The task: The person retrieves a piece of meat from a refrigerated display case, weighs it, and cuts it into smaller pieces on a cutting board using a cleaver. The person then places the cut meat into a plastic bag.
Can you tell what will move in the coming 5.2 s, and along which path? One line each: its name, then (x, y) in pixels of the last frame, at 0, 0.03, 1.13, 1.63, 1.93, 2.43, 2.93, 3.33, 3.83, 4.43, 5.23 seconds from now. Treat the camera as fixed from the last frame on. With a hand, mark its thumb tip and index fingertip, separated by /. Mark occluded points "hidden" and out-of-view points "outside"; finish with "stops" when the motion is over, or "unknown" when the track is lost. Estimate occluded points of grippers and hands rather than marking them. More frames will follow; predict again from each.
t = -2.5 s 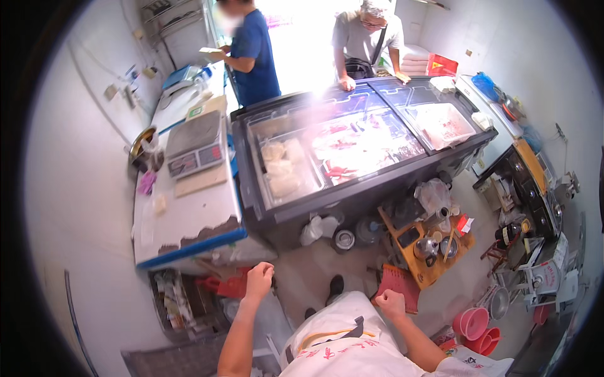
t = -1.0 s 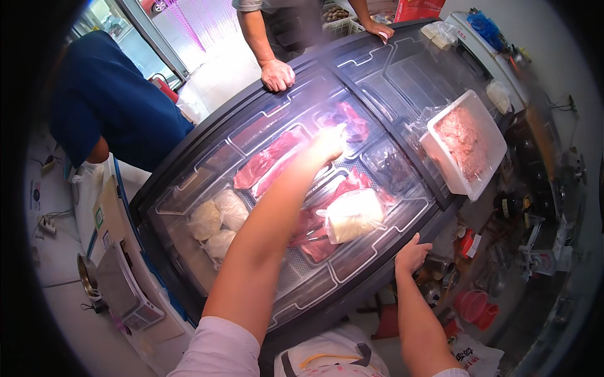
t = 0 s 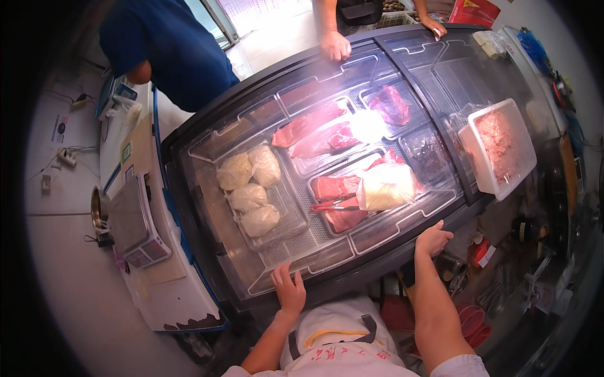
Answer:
left hand: (296, 272)/(288, 261) (297, 278)/(289, 267) (319, 274)/(324, 258) (305, 277)/(303, 267) (304, 279)/(297, 264) (304, 279)/(298, 264) (303, 280)/(297, 265) (305, 281)/(298, 265) stops

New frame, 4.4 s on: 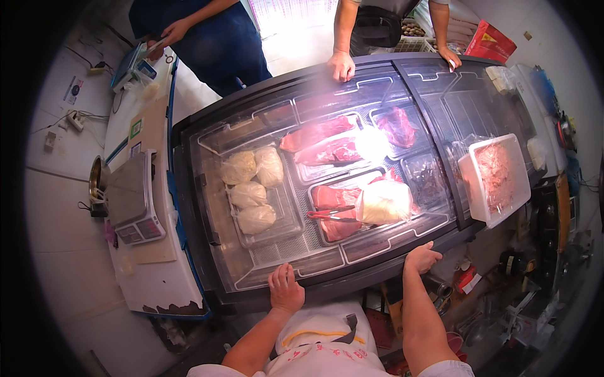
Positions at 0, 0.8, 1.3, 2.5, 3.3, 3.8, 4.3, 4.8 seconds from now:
left hand: (296, 285)/(290, 266) (296, 285)/(290, 266) (292, 279)/(288, 263) (339, 362)/(334, 359) (473, 317)/(468, 317) (483, 296)/(480, 298) (504, 197)/(495, 206) (507, 192)/(506, 207)
right hand: (432, 242)/(434, 256) (431, 241)/(434, 255) (428, 242)/(431, 255) outside (465, 355)/(464, 356) (542, 246)/(540, 248) (549, 155)/(546, 157) (523, 126)/(525, 128)

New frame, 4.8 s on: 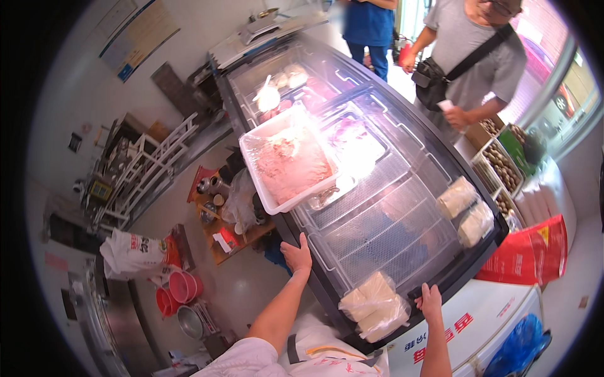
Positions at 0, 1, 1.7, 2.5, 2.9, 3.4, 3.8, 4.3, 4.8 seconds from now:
clear plastic bag of pale dough sheets: (268, 98) (270, 101) (286, 90) (359, 239) (305, 179) stops
sliding glass lid with black handle: (377, 203) (377, 203) (377, 203) (387, 202) (363, 194) (349, 176) (363, 170) stops
rectangular steel tray: (355, 143) (355, 143) (355, 143) (355, 143) (355, 143) (355, 143) (366, 155) (381, 184) (409, 252)
large piece of raw red meat: (348, 134) (348, 134) (348, 134) (348, 134) (348, 134) (348, 134) (348, 134) (377, 178) (410, 239)
left hand: (303, 235)/(288, 245) (274, 89)/(257, 89) (280, 72)/(284, 73) (354, 248)/(354, 241) (290, 233)/(285, 230) (269, 200)/(266, 203) (268, 201)/(264, 204) (266, 201)/(263, 205) (356, 206)/(356, 197)
right hand: (424, 285)/(425, 294) (430, 295)/(438, 303) (430, 292)/(431, 300) (423, 277)/(424, 286) (399, 248)/(399, 255) (375, 219)/(372, 225) (378, 180)/(380, 184) (400, 207)/(403, 199) (412, 283)/(421, 273)

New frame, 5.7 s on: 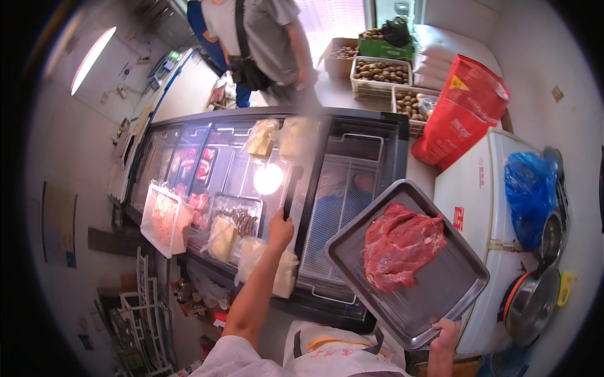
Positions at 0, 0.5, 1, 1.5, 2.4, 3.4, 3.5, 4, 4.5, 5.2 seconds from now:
sliding glass lid with black handle: (245, 193) (280, 195) (289, 193) (274, 184) stops
rectangular steel tray: (408, 264) (415, 299) (393, 339) (434, 369) (460, 335) (468, 366) stops
large piece of raw red meat: (402, 246) (419, 281) (404, 323) (444, 355) (471, 320) (480, 358) stops
left hand: (289, 218)/(287, 209) (345, 226)/(345, 219) (355, 210)/(353, 208) (452, 336)/(443, 335) (477, 298)/(466, 299) outside outside outside outside outside
right hand: (439, 323)/(448, 304) (418, 365)/(430, 354) outside outside outside outside outside outside outside outside

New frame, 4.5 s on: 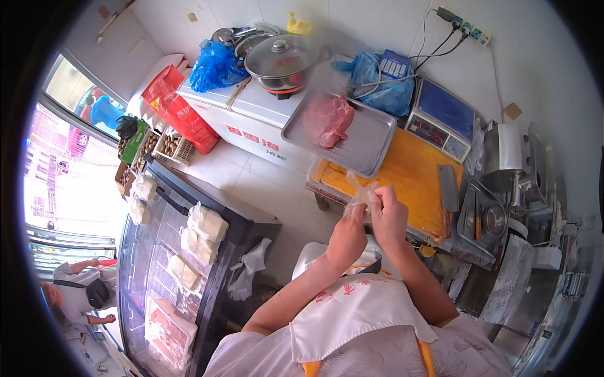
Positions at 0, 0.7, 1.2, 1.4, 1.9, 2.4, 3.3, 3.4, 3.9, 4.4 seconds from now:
large piece of raw red meat: (327, 120) (327, 120) (327, 120) (331, 127) (333, 123) (341, 119) (344, 102) (349, 105) (415, 175) (413, 180)
left hand: (361, 222)/(367, 207) (357, 154)/(357, 149) (326, 136)/(316, 135) (319, 125)/(313, 131) (321, 116)/(323, 119) (341, 128)/(336, 118) (326, 95)/(331, 91) (326, 100)/(333, 97) (397, 172)/(396, 167) (394, 192)/(392, 188)
right hand: (372, 197)/(376, 197) (355, 201)/(359, 203) (384, 152)/(388, 153) (384, 156)/(389, 160) (382, 166)/(386, 171) (382, 166)/(385, 170) (372, 159)/(377, 165) (370, 156)/(374, 162) (438, 180)/(427, 177) (439, 227)/(450, 221)

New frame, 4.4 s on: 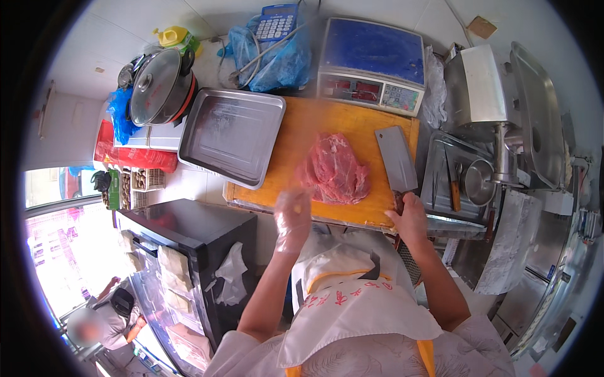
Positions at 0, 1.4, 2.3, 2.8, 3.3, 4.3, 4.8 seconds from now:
steel cleaver with wooden handle: (396, 160) (340, 169) (342, 170) (327, 141) (331, 145) (343, 164) (341, 164)
left hand: (308, 195)/(303, 190) (333, 170)/(338, 163) (332, 175)/(335, 161) (333, 169)/(335, 158) (331, 166)/(333, 157) (326, 167)/(327, 163) (324, 166)/(325, 161)
right hand: (393, 210)/(407, 201) (360, 221)/(362, 211) (355, 201)/(358, 194) (345, 179)/(348, 172) (350, 190)/(353, 183) (359, 207)/(365, 196) (359, 205)/(362, 198)

